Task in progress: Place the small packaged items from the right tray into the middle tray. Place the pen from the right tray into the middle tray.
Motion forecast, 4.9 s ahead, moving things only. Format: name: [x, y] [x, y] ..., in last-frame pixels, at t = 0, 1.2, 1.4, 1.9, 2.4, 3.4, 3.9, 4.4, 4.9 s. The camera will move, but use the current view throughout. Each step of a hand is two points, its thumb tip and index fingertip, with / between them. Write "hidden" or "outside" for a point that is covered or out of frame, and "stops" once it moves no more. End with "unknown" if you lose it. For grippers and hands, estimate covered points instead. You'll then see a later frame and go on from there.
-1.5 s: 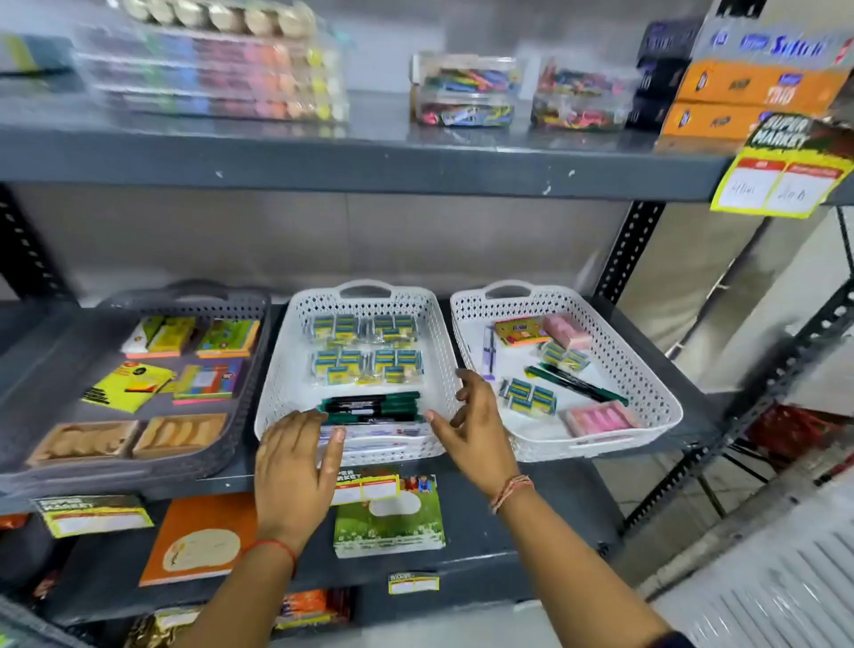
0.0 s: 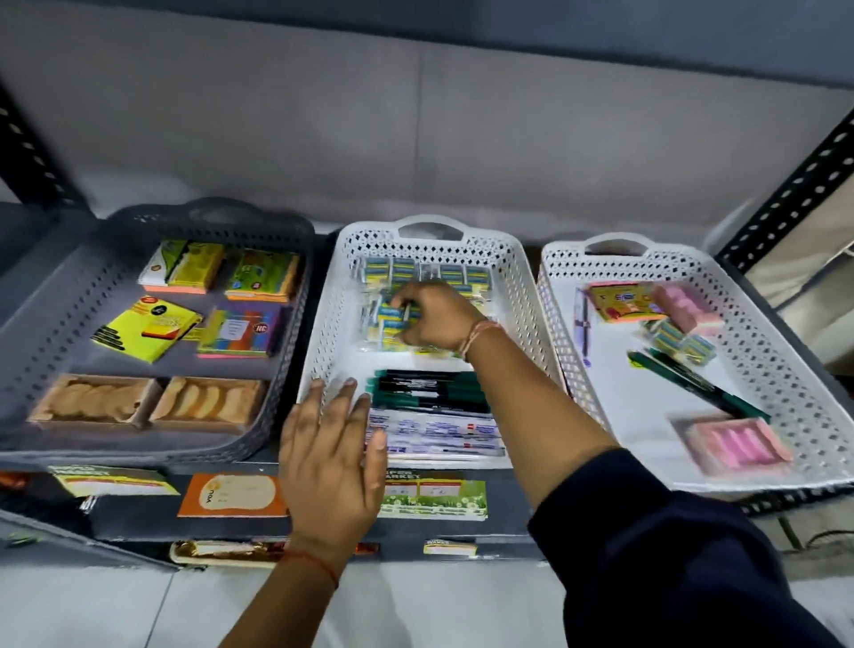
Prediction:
clear pack of blue-yellow erasers: [682, 342] [665, 336] [618, 328] [477, 304] [483, 324] stops
purple pen in wrapper: [583, 325] [583, 325] [583, 325] [583, 325] [583, 325] [627, 299] [412, 435] [475, 444] [475, 444]
white and purple wrapped pen: [635, 377] [635, 377] [635, 377] [635, 377] [635, 377] [635, 377] [635, 377] [619, 402] [471, 393]
left hand: [372, 418]/[359, 397] [517, 421]/[481, 398] [515, 426]/[476, 400] [415, 421]/[382, 397] [456, 425]/[430, 397] [421, 430]/[385, 397] [345, 431]/[309, 389] [363, 427]/[321, 393] [357, 428]/[320, 391]
right hand: [404, 339]/[397, 306] [656, 341]/[671, 294] [659, 348]/[675, 306] [488, 327]/[479, 290] [572, 295]/[563, 265] [610, 321]/[624, 331] [468, 421]/[450, 421] [602, 361]/[605, 350] [474, 390]/[462, 373]

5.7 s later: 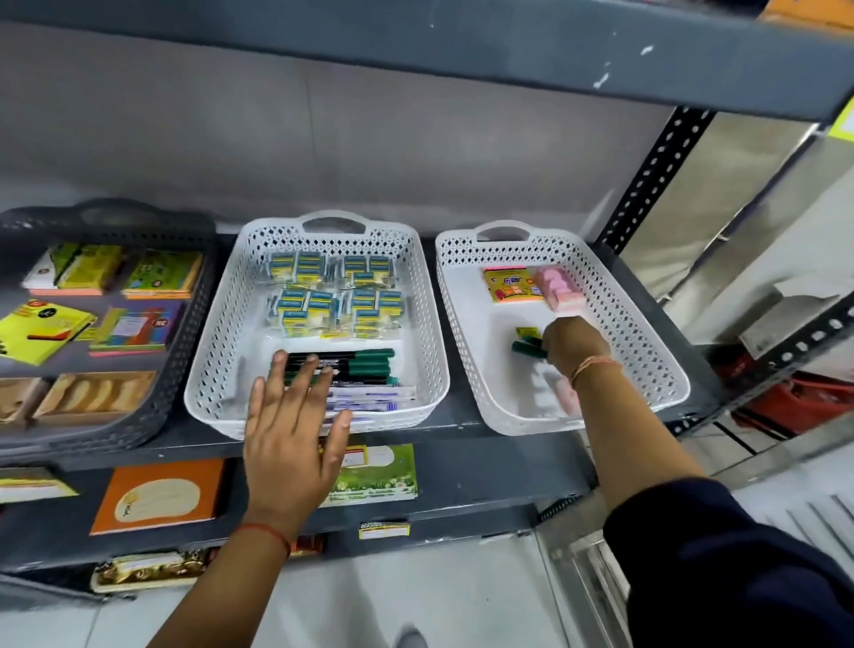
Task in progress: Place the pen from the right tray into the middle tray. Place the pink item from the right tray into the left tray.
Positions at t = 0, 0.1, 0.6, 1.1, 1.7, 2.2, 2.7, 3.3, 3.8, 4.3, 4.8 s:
green marker pen: [534, 347] [534, 342] [373, 285] [318, 343] [337, 350] stops
green marker pen: [550, 346] [550, 346] [550, 346] [550, 346] [530, 345] [308, 328] [342, 342] stops
pink item in clear box: [567, 395] [567, 395] [567, 395] [567, 395] [567, 395] [567, 395] [541, 365] [515, 335] [26, 321] outside outside
left hand: [350, 399]/[326, 375] [347, 398]/[324, 375] [269, 406]/[238, 377] [253, 400]/[228, 373] [353, 391]/[329, 368] [272, 398]/[248, 368] [335, 396]/[321, 366] [276, 389]/[261, 363] outside outside [258, 369]/[261, 347]
right hand: [556, 344]/[555, 344] [552, 343]/[552, 343] [390, 294]/[383, 282] [358, 331]/[331, 324] [541, 341]/[543, 339] [338, 326]/[318, 320] [528, 340]/[502, 323] [501, 330]/[516, 338] [35, 346]/[64, 297] outside [280, 297]/[300, 250]

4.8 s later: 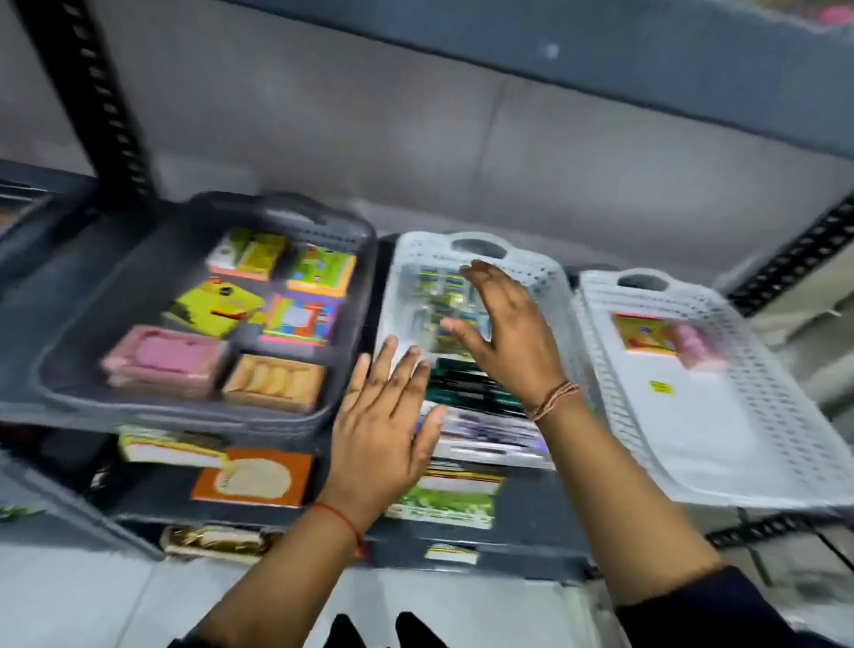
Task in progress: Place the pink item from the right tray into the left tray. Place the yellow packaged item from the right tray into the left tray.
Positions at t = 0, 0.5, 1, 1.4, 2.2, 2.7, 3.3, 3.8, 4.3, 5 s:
pink item in clear box: [695, 346] [666, 332] [632, 328] [318, 303] [229, 366] stops
yellow and orange packet: [645, 334] [645, 334] [645, 334] [645, 334] [645, 334] [600, 343] [546, 283] [185, 274] [196, 305] [177, 309]
left hand: [440, 393]/[421, 366] [470, 398]/[436, 383] [447, 401]/[413, 383] [178, 364]/[155, 334] [436, 403]/[418, 367] [444, 394]/[414, 372] [331, 383]/[305, 354] [66, 366]/[78, 349] [87, 348]/[123, 331] [403, 299]/[422, 254]
right hand: [445, 319]/[464, 275] [653, 342]/[659, 330] [633, 354]/[660, 342] [330, 345]/[343, 308] [508, 315]/[507, 287] [598, 367]/[597, 339] [549, 321]/[551, 276] [175, 302]/[188, 257] [189, 302]/[205, 267] [484, 314]/[475, 271]

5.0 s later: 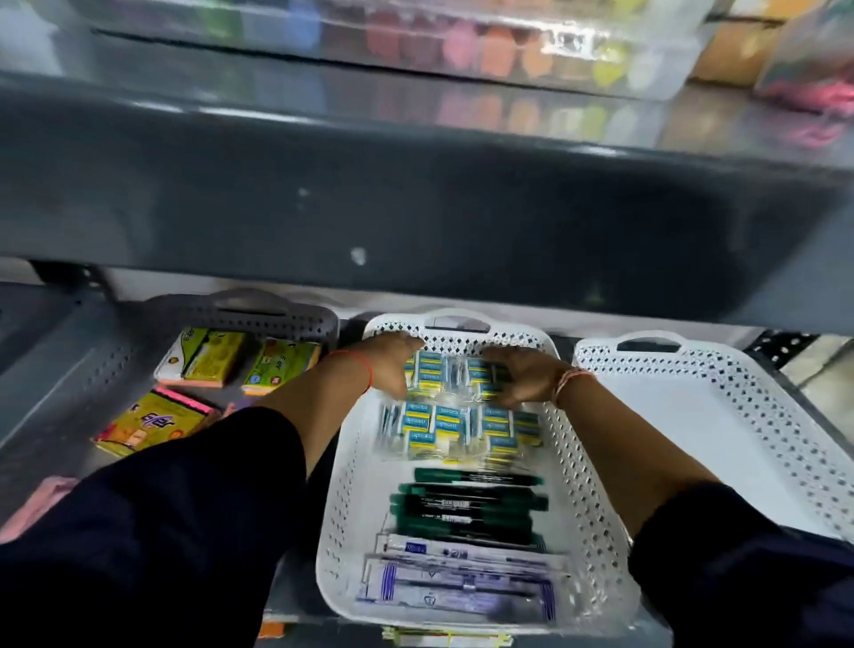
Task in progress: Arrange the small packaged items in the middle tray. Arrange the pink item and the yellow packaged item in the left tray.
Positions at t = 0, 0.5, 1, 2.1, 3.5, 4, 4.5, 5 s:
clear pack of blue-yellow erasers: [430, 424] [430, 424] [440, 429] [408, 425] stops
pink item in clear box: [40, 505] [40, 505] [40, 505] [40, 505] [40, 505] [115, 514] [90, 510] [97, 510]
pink item in clear box: [181, 524] [181, 524] [181, 524] [181, 524] [181, 524] [226, 515] [225, 518] [208, 516]
clear pack of blue-yellow erasers: [427, 373] [424, 376] [409, 371] stops
left hand: [400, 392]/[420, 335] [393, 399]/[414, 358] [422, 457]/[446, 395] [397, 446]/[410, 387] [269, 523]/[299, 453] [73, 557]/[127, 478] [52, 552]/[115, 432] [126, 329]/[145, 352]
right hand: [494, 404]/[481, 350] [507, 407]/[489, 371] [513, 471]/[488, 397] [555, 471]/[539, 417] [428, 516]/[432, 442] [232, 555]/[242, 467] [193, 516]/[227, 408] [162, 346]/[150, 383]

